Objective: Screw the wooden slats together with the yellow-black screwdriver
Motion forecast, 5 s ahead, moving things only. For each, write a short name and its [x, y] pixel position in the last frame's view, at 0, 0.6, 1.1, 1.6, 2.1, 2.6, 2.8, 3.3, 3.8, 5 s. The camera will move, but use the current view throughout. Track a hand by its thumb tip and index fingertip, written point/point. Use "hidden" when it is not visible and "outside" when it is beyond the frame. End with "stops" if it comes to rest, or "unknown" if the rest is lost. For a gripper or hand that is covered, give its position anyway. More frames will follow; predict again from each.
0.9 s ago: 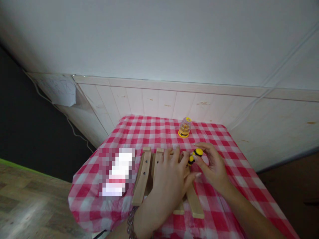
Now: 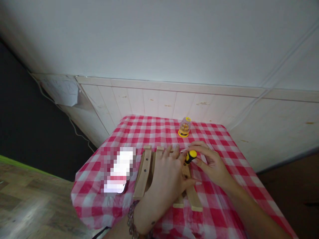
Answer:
yellow-black screwdriver: [190, 157] [192, 155] [192, 156] [193, 156] [194, 155] [195, 153] [193, 153] stops
left hand: [194, 179]/[187, 152] [191, 172]/[187, 156] [184, 162]/[186, 153] [189, 174]/[186, 154] [192, 176]/[187, 153] [188, 163]/[188, 152] [186, 160]/[187, 154] [187, 165]/[188, 153] [189, 171]/[186, 156] [196, 177]/[197, 163]
right hand: [191, 157]/[184, 150] [189, 154]/[191, 153] [191, 157]/[185, 148] [196, 155]/[187, 149] [192, 151]/[195, 149] [192, 149]/[190, 145] [194, 153]/[185, 143] [191, 155]/[186, 148] [187, 152]/[193, 151] [196, 155]/[187, 148]

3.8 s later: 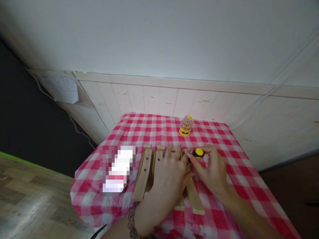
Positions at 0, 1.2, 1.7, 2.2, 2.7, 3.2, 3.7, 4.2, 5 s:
left hand: [190, 171]/[187, 155] [198, 178]/[199, 163] [198, 180]/[193, 176] [196, 179]/[195, 170] [197, 181]/[194, 174] [197, 180]/[196, 168] [196, 180]/[194, 175] [196, 178]/[195, 171] [198, 182]/[196, 170]
right hand: [189, 151]/[196, 151] [198, 155]/[189, 148] [191, 153]/[193, 151] [195, 156]/[188, 148] [190, 153]/[194, 150] [195, 157]/[188, 150] [193, 158]/[189, 145] [191, 152]/[195, 150] [192, 155]/[194, 148]

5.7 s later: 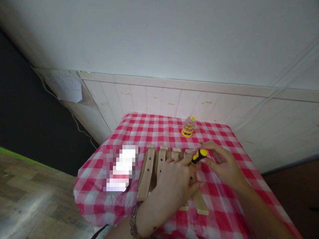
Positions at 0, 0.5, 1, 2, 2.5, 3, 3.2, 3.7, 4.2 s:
right hand: [199, 157]/[198, 150] [203, 157]/[196, 142] [196, 150]/[200, 150] [203, 157]/[196, 140] [198, 153]/[201, 150] [202, 155]/[196, 146] [198, 153]/[202, 150] [200, 155]/[196, 141] [197, 153]/[200, 150]

